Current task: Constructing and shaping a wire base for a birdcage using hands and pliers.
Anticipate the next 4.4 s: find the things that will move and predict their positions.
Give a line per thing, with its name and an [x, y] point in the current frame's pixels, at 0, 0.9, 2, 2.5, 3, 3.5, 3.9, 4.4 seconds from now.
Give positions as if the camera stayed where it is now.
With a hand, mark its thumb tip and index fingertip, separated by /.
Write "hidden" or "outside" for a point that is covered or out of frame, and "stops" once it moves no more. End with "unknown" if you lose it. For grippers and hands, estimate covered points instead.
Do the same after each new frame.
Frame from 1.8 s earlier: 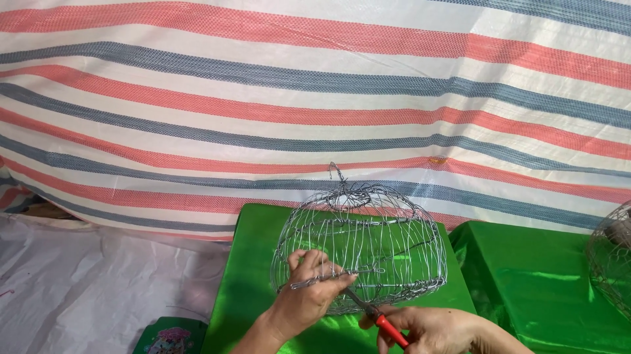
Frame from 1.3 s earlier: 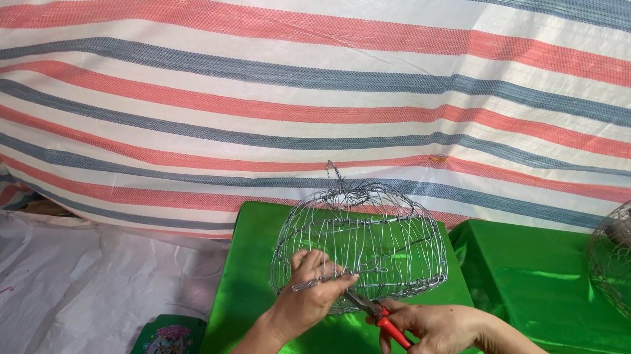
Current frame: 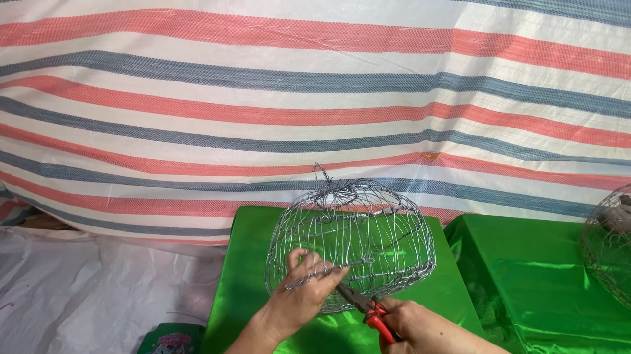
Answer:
red-handled pliers: [371, 314] [389, 349] [403, 343] [403, 343] [403, 343] [403, 343] hidden hidden
left hand: [331, 286]/[346, 267] [339, 286]/[348, 268] [340, 279]/[343, 259] [337, 276]/[332, 271] stops
right hand: [377, 337]/[384, 346] [385, 351]/[395, 333] [349, 283]/[359, 280] [342, 282]/[346, 282] [347, 291]/[354, 282] [344, 279]/[340, 269] [339, 272]/[340, 270] [336, 277]/[341, 270]

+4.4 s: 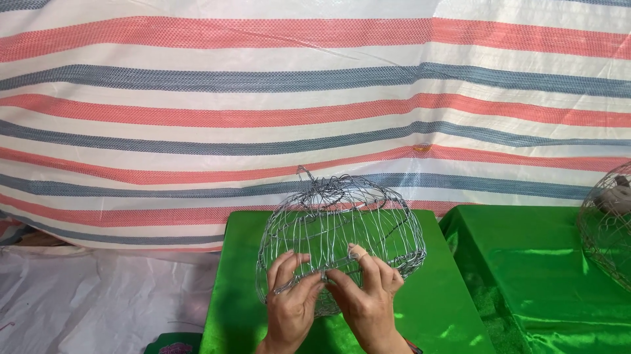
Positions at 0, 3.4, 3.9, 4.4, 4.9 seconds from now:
red-handled pliers: hidden [389, 304] [361, 278] [359, 276] [356, 270]
left hand: [324, 280]/[320, 271] [332, 277]/[328, 262] [343, 281]/[338, 266] [329, 280]/[326, 263] [329, 277]/[325, 270]
right hand: [325, 280]/[328, 273] [388, 296]/[382, 294] [351, 289]/[378, 263] [336, 293]/[372, 262] [337, 284]/[347, 281]

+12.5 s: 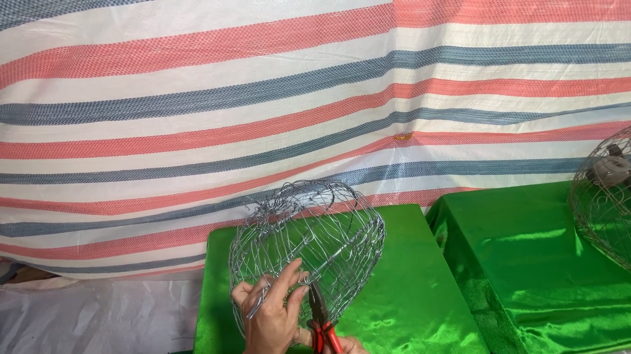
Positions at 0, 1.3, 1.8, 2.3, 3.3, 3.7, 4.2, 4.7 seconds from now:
silver wire birdcage: [306, 254] [308, 257] [310, 257] [309, 257] [297, 258] [286, 261] stops
red-handled pliers: hidden hidden [319, 325] [320, 322] [337, 271] [319, 268] [328, 269] [320, 274]
left hand: [308, 286]/[298, 261] [297, 283]/[295, 265] [298, 283]/[299, 264] [293, 277]/[300, 272] [293, 277]/[295, 268] [298, 276]/[295, 267] [298, 281]/[299, 276] [292, 286]/[300, 262]

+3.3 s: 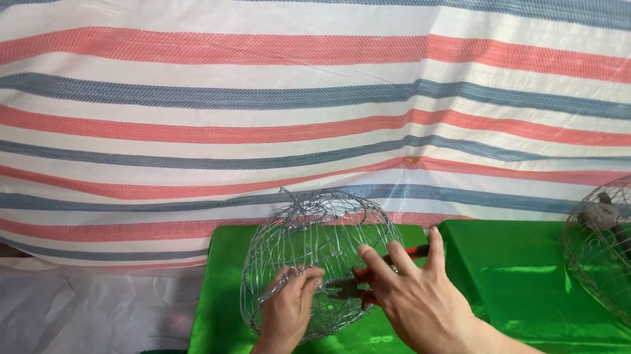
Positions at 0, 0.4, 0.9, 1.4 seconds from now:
red-handled pliers: [367, 280] [349, 276] [353, 277] [347, 282]
right hand: [372, 298]/[364, 275] [364, 287]/[353, 265] [363, 288]/[366, 267] [366, 280]/[353, 258]

